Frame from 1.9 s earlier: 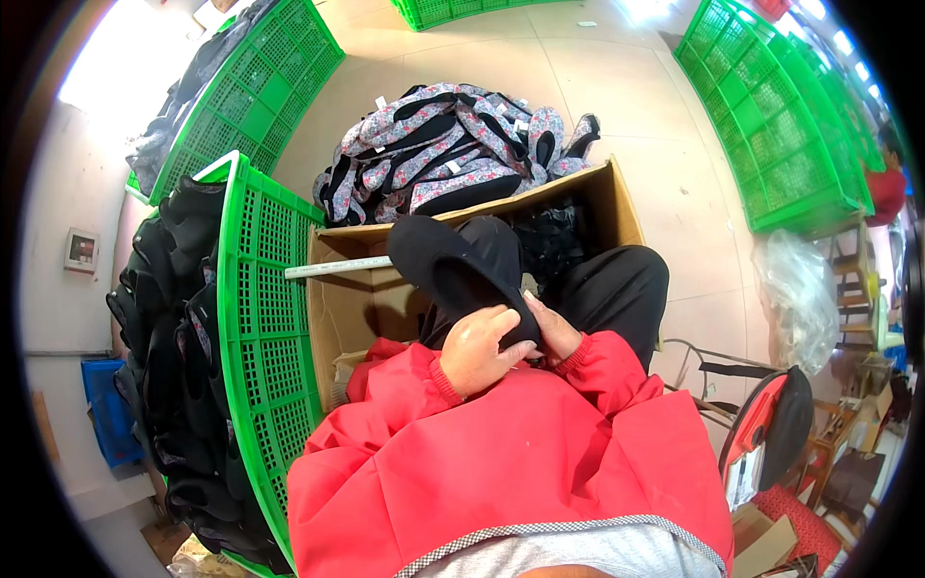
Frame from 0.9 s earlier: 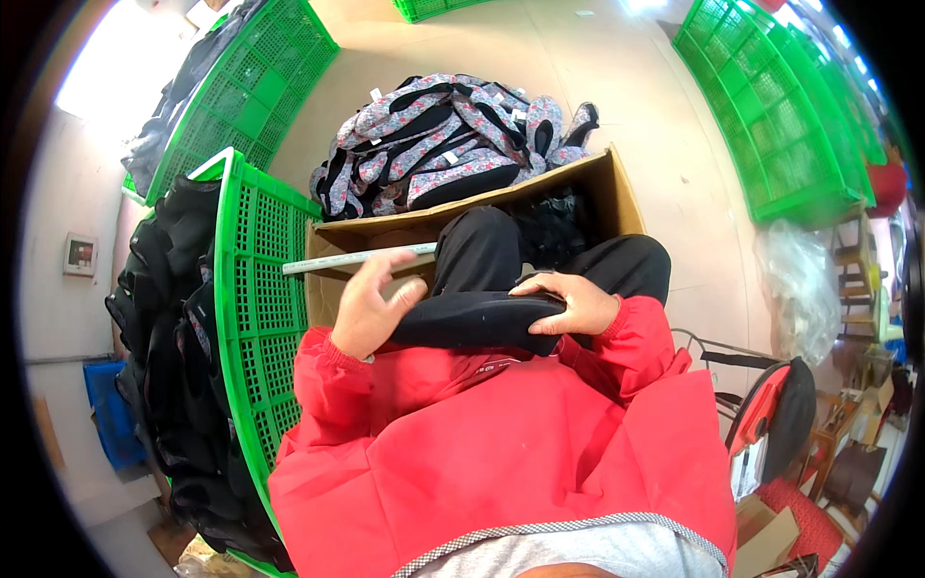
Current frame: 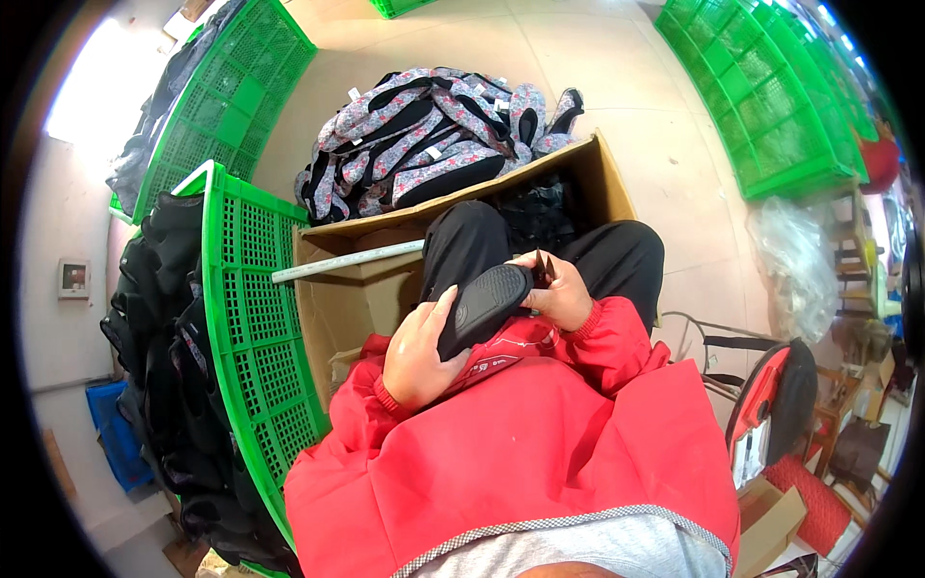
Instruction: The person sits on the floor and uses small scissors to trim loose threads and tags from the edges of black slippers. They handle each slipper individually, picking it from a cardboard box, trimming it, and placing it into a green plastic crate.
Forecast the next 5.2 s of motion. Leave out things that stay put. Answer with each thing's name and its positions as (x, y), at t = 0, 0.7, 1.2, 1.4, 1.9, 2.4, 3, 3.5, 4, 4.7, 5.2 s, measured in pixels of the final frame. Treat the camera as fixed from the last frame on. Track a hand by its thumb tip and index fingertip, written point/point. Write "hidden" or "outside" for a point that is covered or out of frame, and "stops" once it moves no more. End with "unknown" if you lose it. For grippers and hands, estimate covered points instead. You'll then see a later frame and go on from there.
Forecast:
black slipper: (474, 309) (445, 323) (499, 335) (506, 334) (454, 312) (389, 289) (402, 249) (131, 335) hidden hidden hidden
small scissors: (543, 269) (519, 238) (534, 229) (539, 235) (524, 249) (494, 304) (515, 276) (524, 279) (555, 280) (556, 272) (557, 270)
left hand: (464, 354)/(451, 288) (425, 295)/(459, 291) (508, 321)/(495, 280) (517, 327)/(489, 284) (432, 280)/(462, 264) (366, 275)/(375, 255) (447, 287)/(453, 266) (183, 292)/(199, 283) (395, 258)/(398, 251) (458, 181)/(453, 164) (449, 184)/(438, 160)
right hand: (511, 298)/(509, 267) (492, 253)/(493, 221) (512, 236)/(515, 236) (516, 238)/(520, 239) (506, 249)/(507, 227) (479, 308)/(464, 304) (501, 273)/(488, 263) (509, 279)/(504, 269) (541, 285)/(530, 274) (541, 276)/(532, 268) (542, 277)/(533, 268)

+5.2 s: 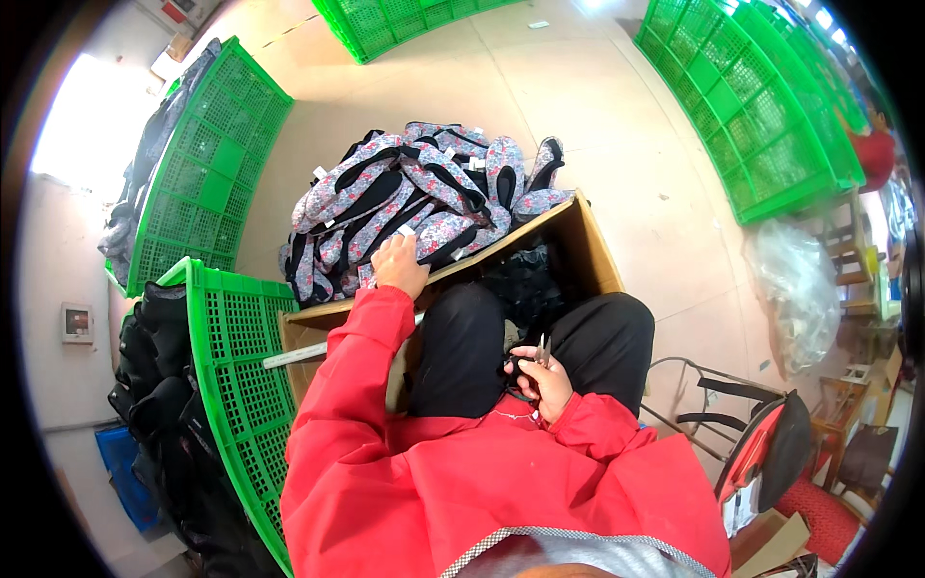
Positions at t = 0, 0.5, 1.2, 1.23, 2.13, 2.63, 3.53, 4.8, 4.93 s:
black slipper with floral lining: (425, 243) (452, 371) (431, 387) (432, 388) (455, 441) (459, 441) (458, 440) (454, 423) (452, 426)
small scissors: (539, 353) (529, 362) (479, 406) (484, 404) (498, 398) (497, 397) (496, 395) (549, 375) (544, 375)
left hand: (426, 266)/(412, 241) (419, 384)/(425, 374) (418, 356)/(412, 327) (419, 358)/(416, 330) (466, 399)/(460, 394) (468, 399)/(469, 395) (471, 400)/(470, 395) (475, 399)/(496, 386) (492, 400)/(498, 391)
right hand: (524, 362)/(515, 351) (514, 372)/(500, 363) (459, 430)/(457, 404) (461, 429)/(457, 408) (489, 409)/(496, 387) (487, 408)/(493, 389) (493, 403)/(494, 389) (522, 378)/(527, 375) (519, 379)/(523, 374)

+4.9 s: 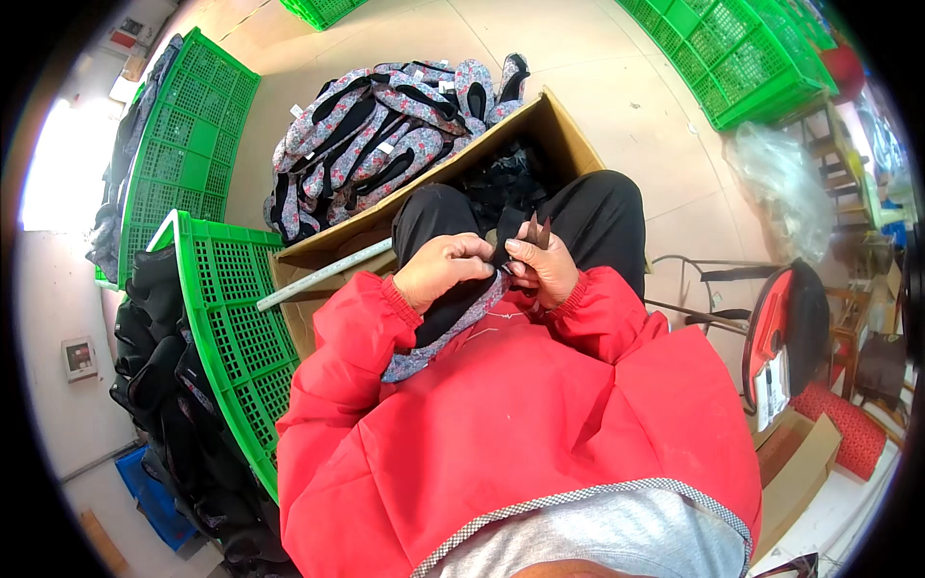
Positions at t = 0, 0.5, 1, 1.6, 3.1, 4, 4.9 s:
black slipper with floral lining: (451, 315) (453, 313) (463, 311) (466, 311) (468, 311) (449, 296) (442, 301)
small scissors: (536, 236) (539, 235) (521, 260) (514, 264) stops
left hand: (487, 269)/(493, 261) (484, 243)/(481, 246) (496, 234)/(492, 237) (504, 234)/(500, 236) (508, 234)/(505, 236) (475, 269)/(471, 271) (487, 277)/(481, 266)
right hand: (511, 242)/(515, 240) (529, 228)/(513, 231) (534, 254)/(526, 265) (517, 260)/(517, 269) (513, 258)/(510, 263) (519, 260)/(514, 263) (510, 265)/(509, 252)

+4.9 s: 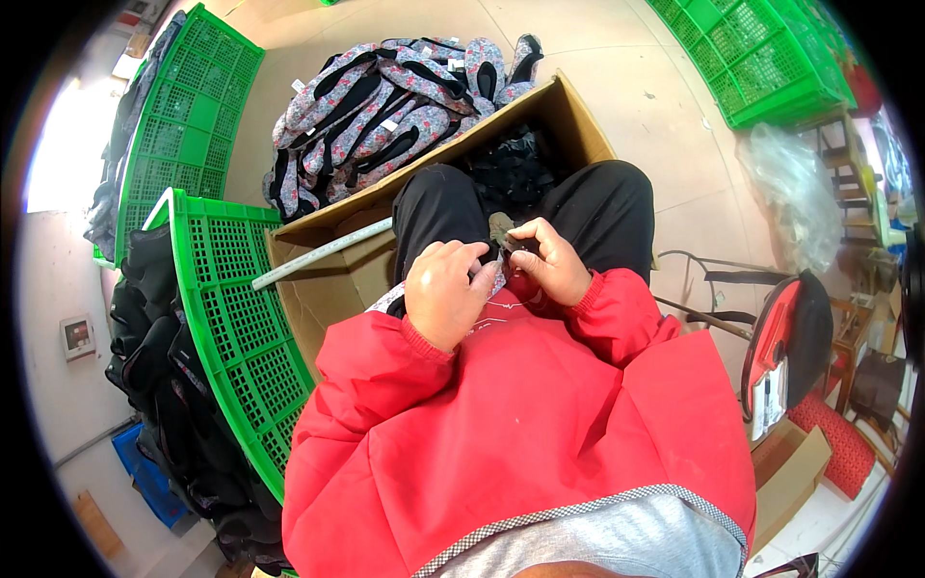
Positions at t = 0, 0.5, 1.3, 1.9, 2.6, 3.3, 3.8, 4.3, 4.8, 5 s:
black slipper with floral lining: (441, 289) (464, 292) (424, 292) (420, 297) (422, 297) (462, 286) (446, 297) (456, 289) (481, 260) (486, 250)
small scissors: (515, 246) (515, 243) (512, 253) (503, 252) (504, 252) (523, 247) (530, 247) (527, 248) (514, 229) (538, 220)
left hand: (489, 266)/(484, 254) (479, 248)/(484, 236) (477, 269)/(477, 259) (483, 274)/(483, 261) (486, 276)/(489, 263) (458, 257)/(457, 254) (456, 188)/(463, 182) (461, 260)/(453, 248) (487, 297)/(485, 299) (473, 283)/(468, 283)
right hand: (514, 254)/(513, 240) (522, 250)/(515, 238) (523, 250)/(513, 257) (509, 248)/(520, 258) (509, 250)/(523, 256) (533, 242)/(519, 246) (525, 259)/(520, 249) (505, 267)/(513, 242) (488, 255)/(508, 215) (491, 239)/(511, 179)

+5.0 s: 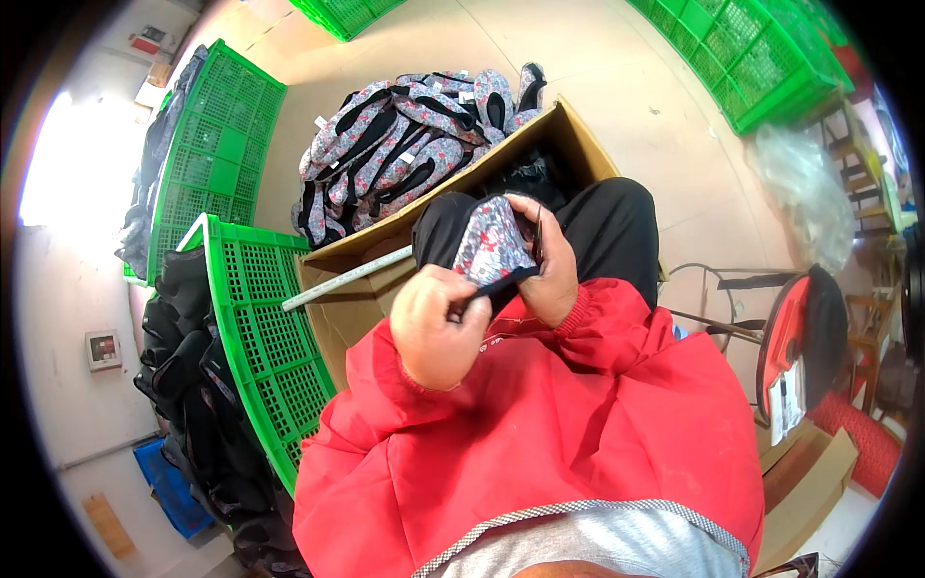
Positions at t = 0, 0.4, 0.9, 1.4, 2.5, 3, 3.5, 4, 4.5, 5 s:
black slipper with floral lining: (488, 264) (482, 272) (481, 294) (473, 313) (514, 321) (518, 317) (534, 325) (464, 270) (483, 273) (485, 278)
small scissors: (536, 236) (522, 210) (517, 228) (505, 248) (506, 240) (493, 224) (496, 239) (532, 241) (532, 251) (532, 253)
left hand: (477, 294)/(470, 292) (458, 238)/(457, 182) (453, 256)/(464, 216) (460, 289)/(459, 277) (498, 295)/(533, 286) (512, 294)/(542, 278) (544, 328)/(564, 299) (491, 274)/(485, 229) (495, 268)/(480, 242) (481, 254)/(475, 254)
right hand: (496, 256)/(509, 200) (501, 224)/(502, 181) (505, 244)/(494, 220) (505, 279)/(484, 267) (485, 258)/(474, 268) (480, 253)/(469, 256) (468, 277)/(470, 267) (513, 241)/(498, 247) (518, 252)/(513, 265) (519, 252)/(513, 265)

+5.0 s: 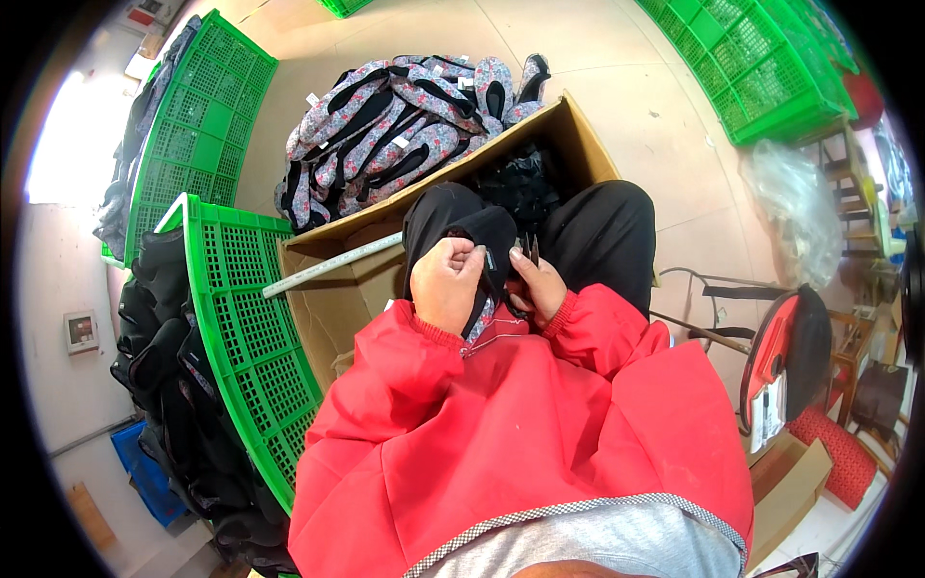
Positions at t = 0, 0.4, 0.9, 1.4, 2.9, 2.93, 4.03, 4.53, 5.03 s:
black slipper with floral lining: (480, 275) (475, 277) (462, 287) (456, 297) (445, 287) (444, 287) (381, 296) (409, 324) (463, 308)
small scissors: (529, 251) (527, 254) (527, 253) (539, 251) (523, 262) (522, 262) (507, 281) (480, 264) (495, 268)
left hand: (478, 250)/(472, 250) (464, 243)/(469, 252) (433, 236)/(438, 243) (424, 256)/(416, 239) (404, 271)/(399, 269) (405, 269)/(401, 267) (401, 276)/(422, 252) (429, 299)/(466, 294) (459, 346)/(480, 360)
right hand: (516, 250)/(509, 263) (512, 254)/(500, 257) (512, 255)/(498, 252) (519, 249)/(517, 237) (504, 276)/(497, 261) (503, 278)/(496, 262) (490, 305)/(477, 280) (468, 292)/(443, 247) (483, 278)/(480, 290)

